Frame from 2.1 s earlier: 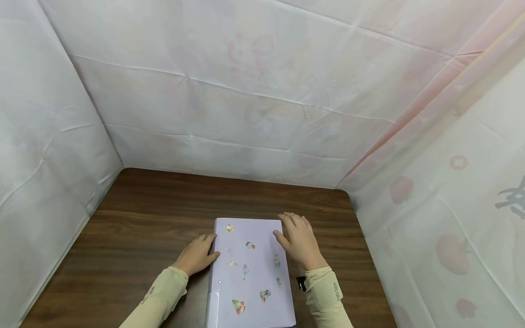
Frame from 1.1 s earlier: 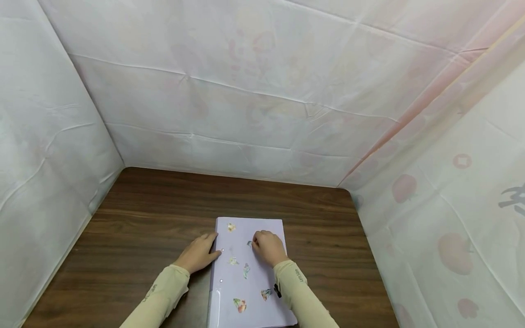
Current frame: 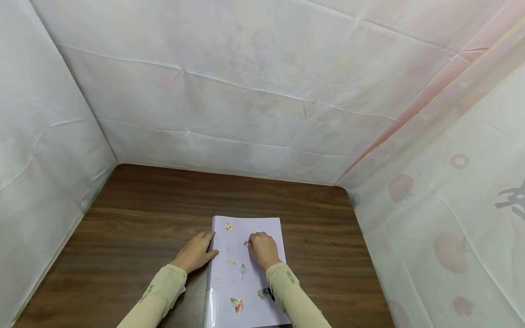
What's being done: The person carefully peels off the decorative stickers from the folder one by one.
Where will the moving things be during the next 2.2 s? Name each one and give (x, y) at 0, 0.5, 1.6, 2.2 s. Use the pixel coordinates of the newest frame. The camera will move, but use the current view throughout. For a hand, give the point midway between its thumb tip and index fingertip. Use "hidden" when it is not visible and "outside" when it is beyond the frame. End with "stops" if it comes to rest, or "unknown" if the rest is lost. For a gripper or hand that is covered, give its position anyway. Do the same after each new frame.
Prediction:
small blue and orange sticker: (246, 243) (246, 242) (301, 243) (299, 241)
right hand: (249, 245) (252, 244) (310, 242) (304, 240)

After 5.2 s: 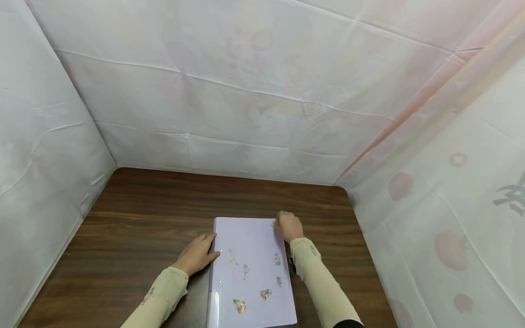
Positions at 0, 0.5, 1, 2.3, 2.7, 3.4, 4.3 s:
oblong teal and white sticker: (277, 259) (277, 259) (277, 259) (278, 259) (278, 259) (277, 258) (306, 262)

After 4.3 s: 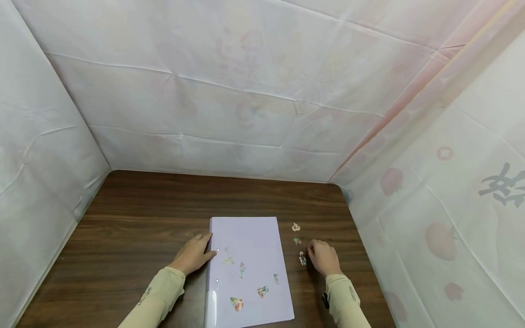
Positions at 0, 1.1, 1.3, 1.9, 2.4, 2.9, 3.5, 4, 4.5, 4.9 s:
pale yellow-green sticker: (229, 261) (229, 261) (229, 261) (228, 261) (229, 260) (262, 248) (286, 253) stops
right hand: (309, 253) (267, 249) (251, 251) (228, 261) (229, 259) (263, 249) (296, 251) (292, 250) (268, 255) (249, 262)

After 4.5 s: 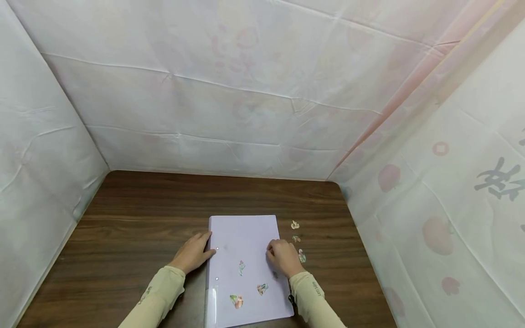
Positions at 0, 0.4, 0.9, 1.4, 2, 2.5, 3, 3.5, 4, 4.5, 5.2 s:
slender green and blue sticker: (241, 268) (241, 268) (241, 268) (241, 268) (269, 251) (314, 247) stops
right hand: (267, 253) (248, 260) (239, 266) (239, 266) (270, 248) (317, 244) (317, 245) (305, 248) (282, 261) (273, 274) (273, 275)

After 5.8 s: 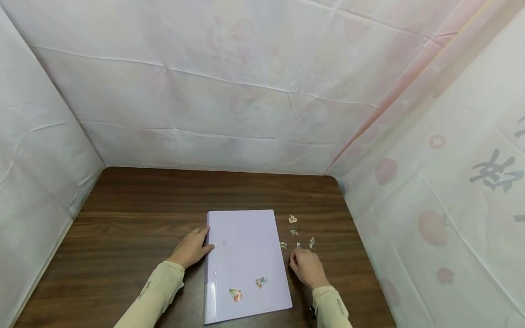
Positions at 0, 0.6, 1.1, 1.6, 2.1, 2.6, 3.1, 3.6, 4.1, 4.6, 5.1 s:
tiny grey-green sticker: (291, 265) (304, 271) stops
multicolored triangular sticker: (261, 282) (261, 282) (261, 282) (261, 282) (258, 283) (258, 283) (258, 283) (258, 283) (258, 283) (283, 263) (317, 253)
right hand: (292, 263) (305, 264) (290, 264) (265, 273) (258, 283) (259, 284) (259, 284) (259, 282) (261, 282) (289, 266) (324, 258)

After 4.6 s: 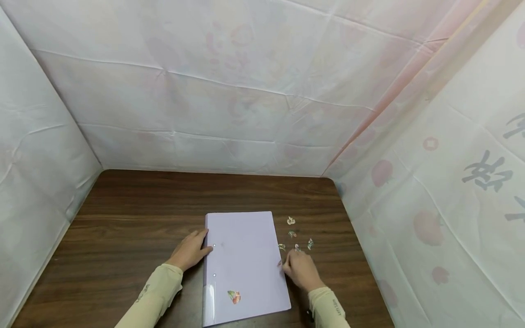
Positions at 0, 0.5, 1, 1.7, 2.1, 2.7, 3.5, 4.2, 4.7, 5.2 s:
multicolored triangular sticker: (281, 264) (315, 254) stops
large red and green sticker: (235, 297) (235, 297) (235, 297) (235, 297) (235, 297) (233, 296) (233, 296) (233, 295) (236, 289) (283, 267)
right hand: (288, 267) (322, 259) (314, 257) (257, 272) (234, 289) (233, 292) (237, 292) (239, 294) (242, 290) (289, 275)

